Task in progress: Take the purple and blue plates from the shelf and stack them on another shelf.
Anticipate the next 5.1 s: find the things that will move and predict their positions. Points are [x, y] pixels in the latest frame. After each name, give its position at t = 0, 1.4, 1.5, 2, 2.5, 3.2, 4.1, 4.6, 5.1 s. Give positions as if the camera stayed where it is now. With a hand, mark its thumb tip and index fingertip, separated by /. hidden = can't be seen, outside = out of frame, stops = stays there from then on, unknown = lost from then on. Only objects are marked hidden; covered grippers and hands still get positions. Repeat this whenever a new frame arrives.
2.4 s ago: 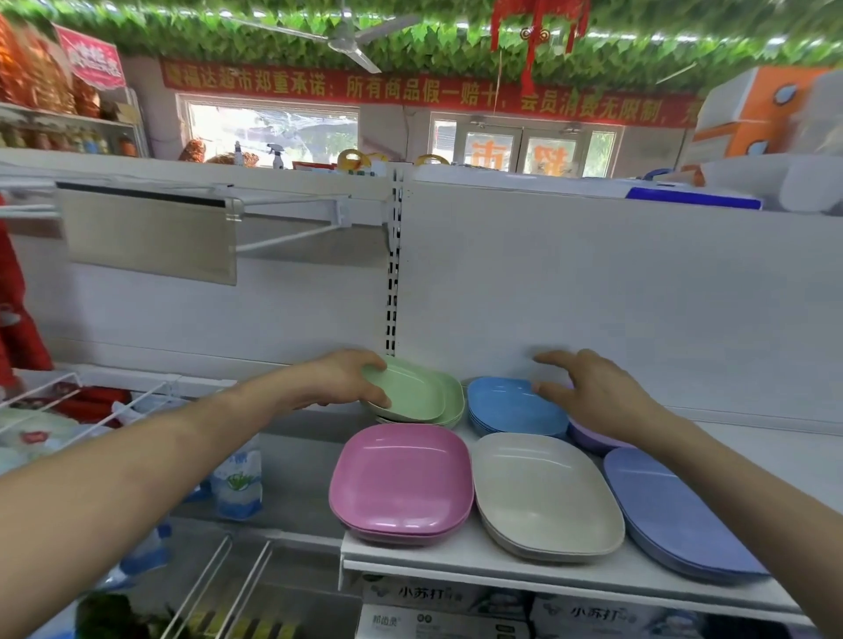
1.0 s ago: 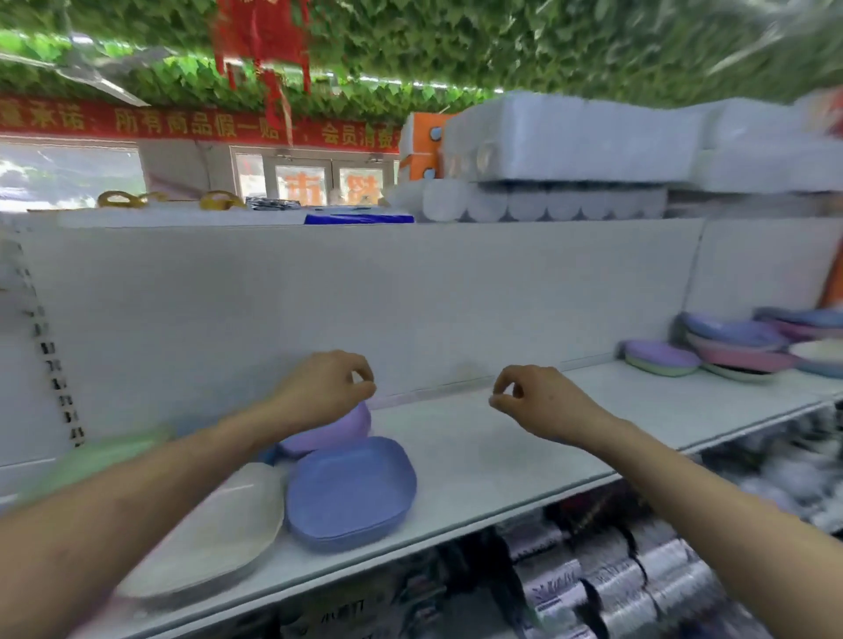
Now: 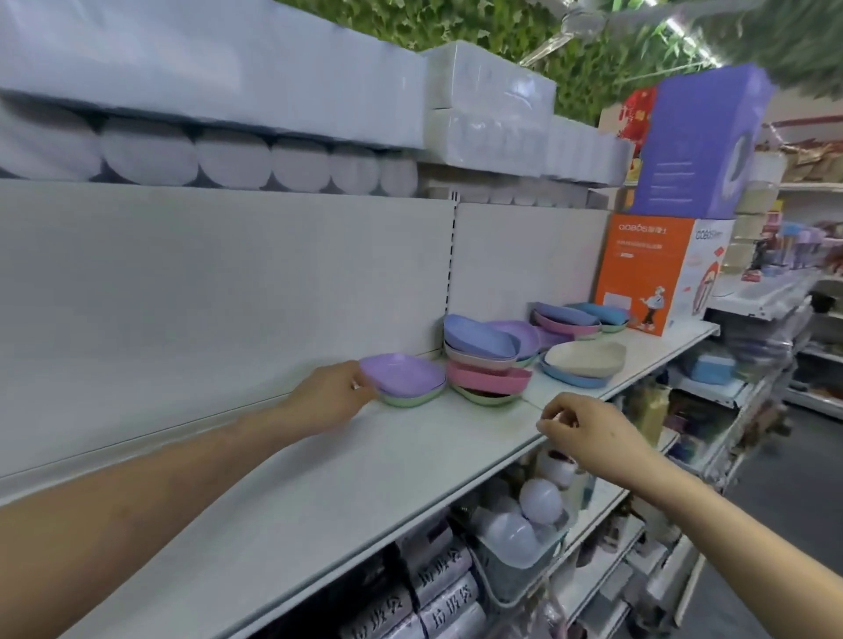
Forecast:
small purple plate: [402, 373] [384, 357] [379, 359] [378, 368] [377, 368] [376, 375] [72, 604] hidden hidden
large periwinkle-blue plate: [479, 336] [479, 336] [483, 337] [472, 341] [485, 329] [479, 311] [307, 391] outside hidden
left hand: [371, 386]/[366, 392] [334, 344]/[337, 351] [332, 345]/[335, 350] [342, 352]/[333, 358] [330, 371]/[337, 352] [369, 396]/[346, 358] outside unknown
right hand: [538, 420]/[544, 426] [514, 321]/[511, 324] [506, 323]/[502, 324] [487, 335]/[484, 332] [510, 304]/[505, 299] [498, 323]/[491, 292] [346, 414]/[331, 340] outside unknown

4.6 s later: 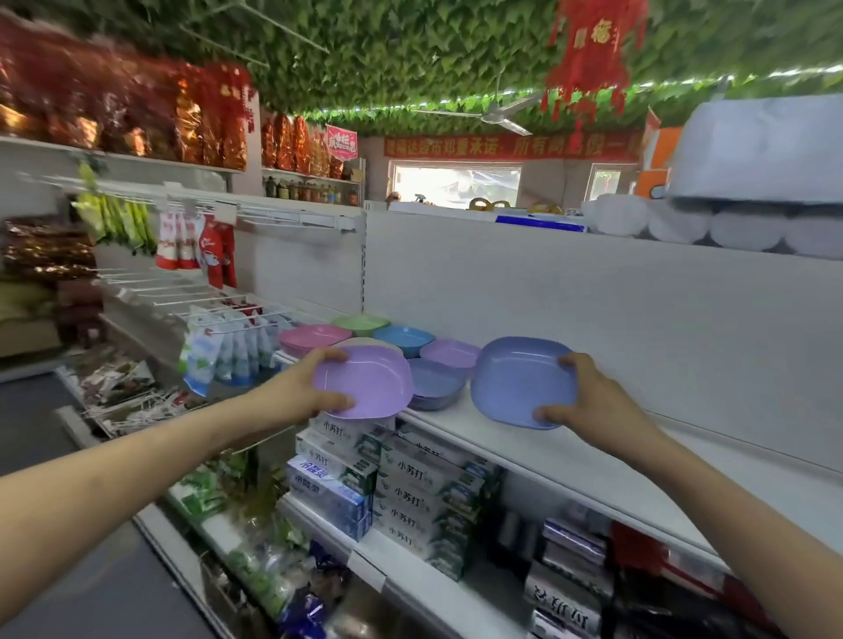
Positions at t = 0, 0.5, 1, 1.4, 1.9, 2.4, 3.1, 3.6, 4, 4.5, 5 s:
small purple plate: [364, 382] [285, 348] [298, 292] [338, 302] [367, 314] [359, 306] [424, 328] [454, 351] stops
large periwinkle-blue plate: [524, 382] [418, 356] [395, 300] [422, 316] [433, 369] [426, 380] [421, 376] [421, 376] [421, 376] [420, 376] [412, 372]
left hand: [351, 401]/[348, 360] [279, 363]/[280, 332] [292, 302]/[299, 278] [332, 310]/[344, 290] [360, 323]/[373, 302] [354, 314]/[365, 292] [415, 332]/[428, 312] [441, 357]/[452, 340] [441, 354]/[447, 344] [400, 326]/[407, 321] [388, 364]/[415, 343]
right hand: [539, 411]/[562, 360] [424, 377]/[448, 336] [397, 318]/[421, 287] [420, 333]/[449, 305] [431, 385]/[465, 356] [424, 396]/[451, 379] [461, 364]/[474, 364] [486, 373]/[495, 375] [475, 373]/[484, 374] [442, 373]/[459, 376] [454, 380]/[465, 381]

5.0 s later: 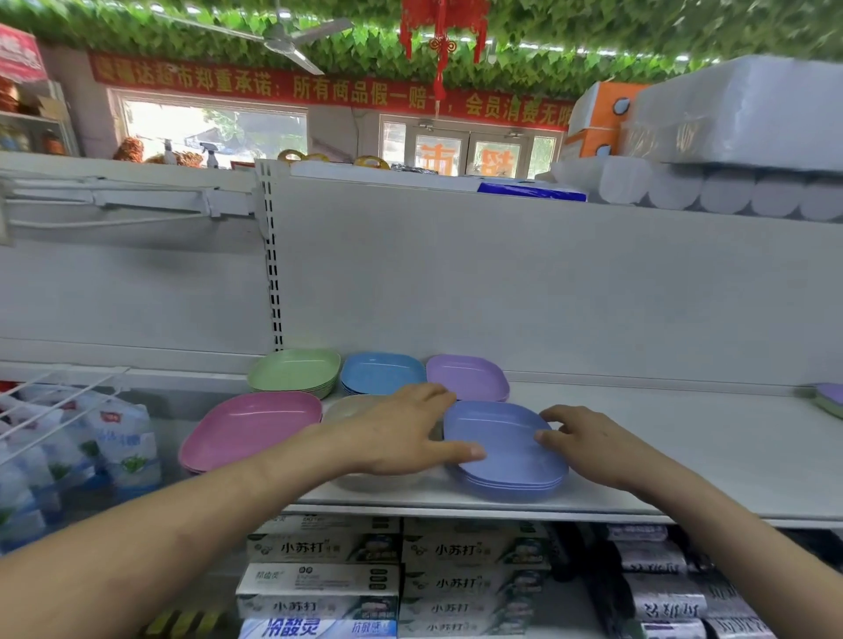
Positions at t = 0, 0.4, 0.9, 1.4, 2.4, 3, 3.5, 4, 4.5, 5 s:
large periwinkle-blue plate: [504, 444] [495, 440] [486, 446] stops
small purple plate: [831, 393] [831, 393] [831, 393] [831, 393] [831, 393] outside outside outside [840, 395] [831, 368]
left hand: [478, 450]/[456, 390] [482, 465]/[451, 395] [641, 456]/[604, 394] outside outside/[824, 396] outside/[837, 412] [831, 405]/[824, 405] [832, 378]/[841, 386] [825, 364]/[815, 362] [832, 356]/[838, 361]
right hand: [540, 428]/[535, 420] [541, 423]/[528, 416] [674, 447]/[666, 436] outside outside outside outside outside outside outside

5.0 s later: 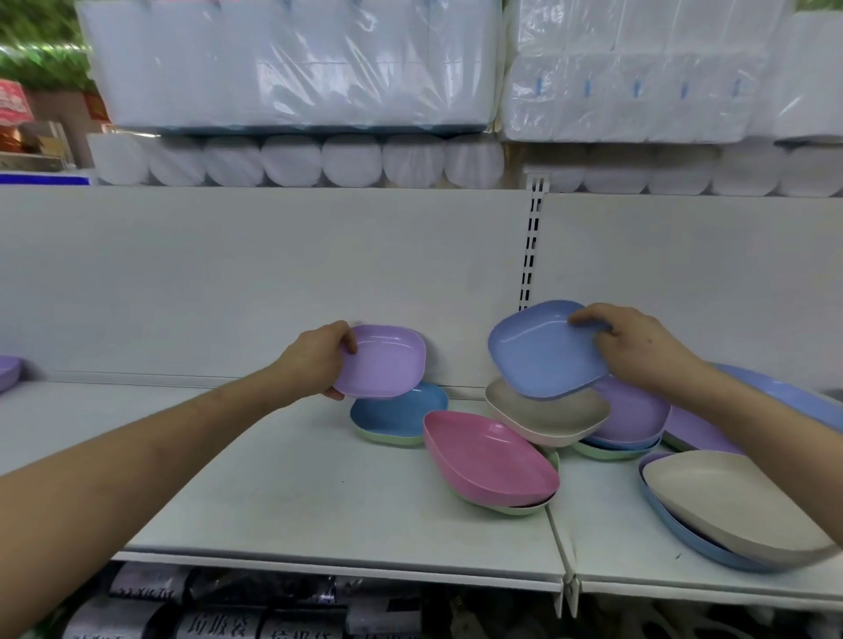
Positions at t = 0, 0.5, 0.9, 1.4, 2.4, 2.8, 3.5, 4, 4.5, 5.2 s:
small purple plate: [379, 361] [299, 372] [3, 397] outside outside outside outside outside outside outside
large periwinkle-blue plate: [551, 349] [447, 337] [201, 348] outside outside outside outside outside outside outside
left hand: [330, 346]/[354, 353] [294, 399]/[289, 355] [12, 426]/[12, 366] outside outside outside outside outside outside outside
right hand: [605, 339]/[570, 322] [451, 371]/[467, 301] [191, 385]/[227, 303] outside outside outside outside outside outside outside

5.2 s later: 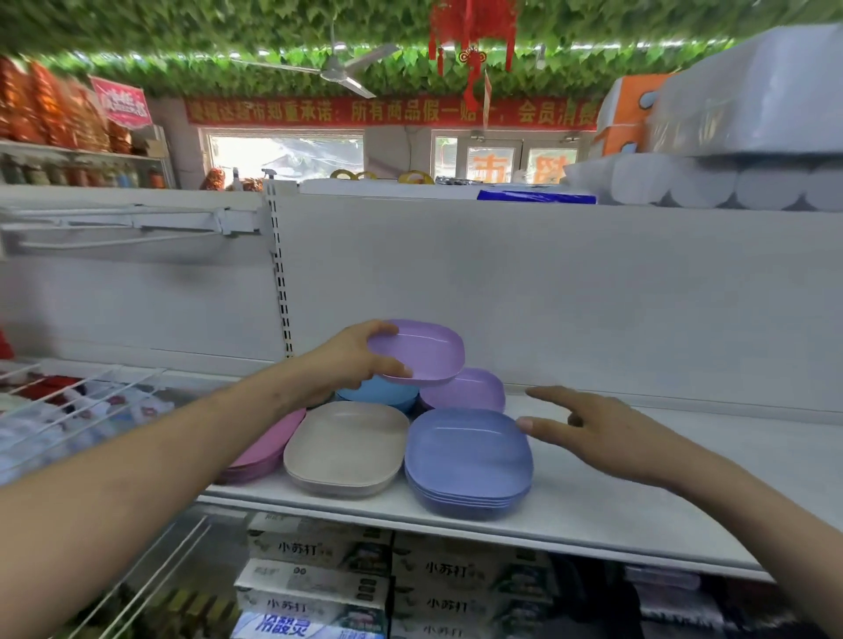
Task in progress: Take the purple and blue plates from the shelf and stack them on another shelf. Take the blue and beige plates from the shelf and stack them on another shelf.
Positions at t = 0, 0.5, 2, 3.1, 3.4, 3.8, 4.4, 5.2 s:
small purple plate: [416, 352] [463, 376] [464, 389] stops
left hand: [409, 366]/[400, 330] [460, 389]/[445, 351] [529, 356]/[524, 362] outside outside outside outside outside
right hand: [522, 417]/[523, 389] [647, 371]/[631, 400] [679, 360]/[659, 395] outside outside outside outside outside

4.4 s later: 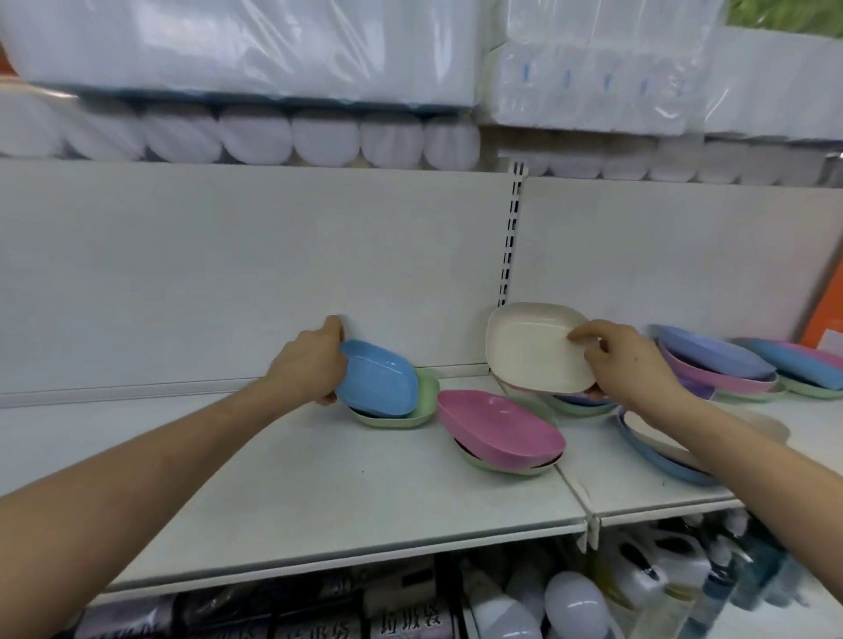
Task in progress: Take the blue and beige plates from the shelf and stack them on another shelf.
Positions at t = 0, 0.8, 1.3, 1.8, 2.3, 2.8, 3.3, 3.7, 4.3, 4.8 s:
small bright blue plate: [375, 378] [245, 391] outside outside hidden outside outside outside outside outside
large beige plate: [541, 348] [426, 351] [196, 374] outside outside outside outside outside outside outside
left hand: [326, 350]/[336, 346] [236, 412]/[232, 376] outside outside unknown
right hand: [600, 346]/[573, 338] [435, 390]/[442, 317] [186, 417]/[215, 323] outside outside outside outside outside outside outside

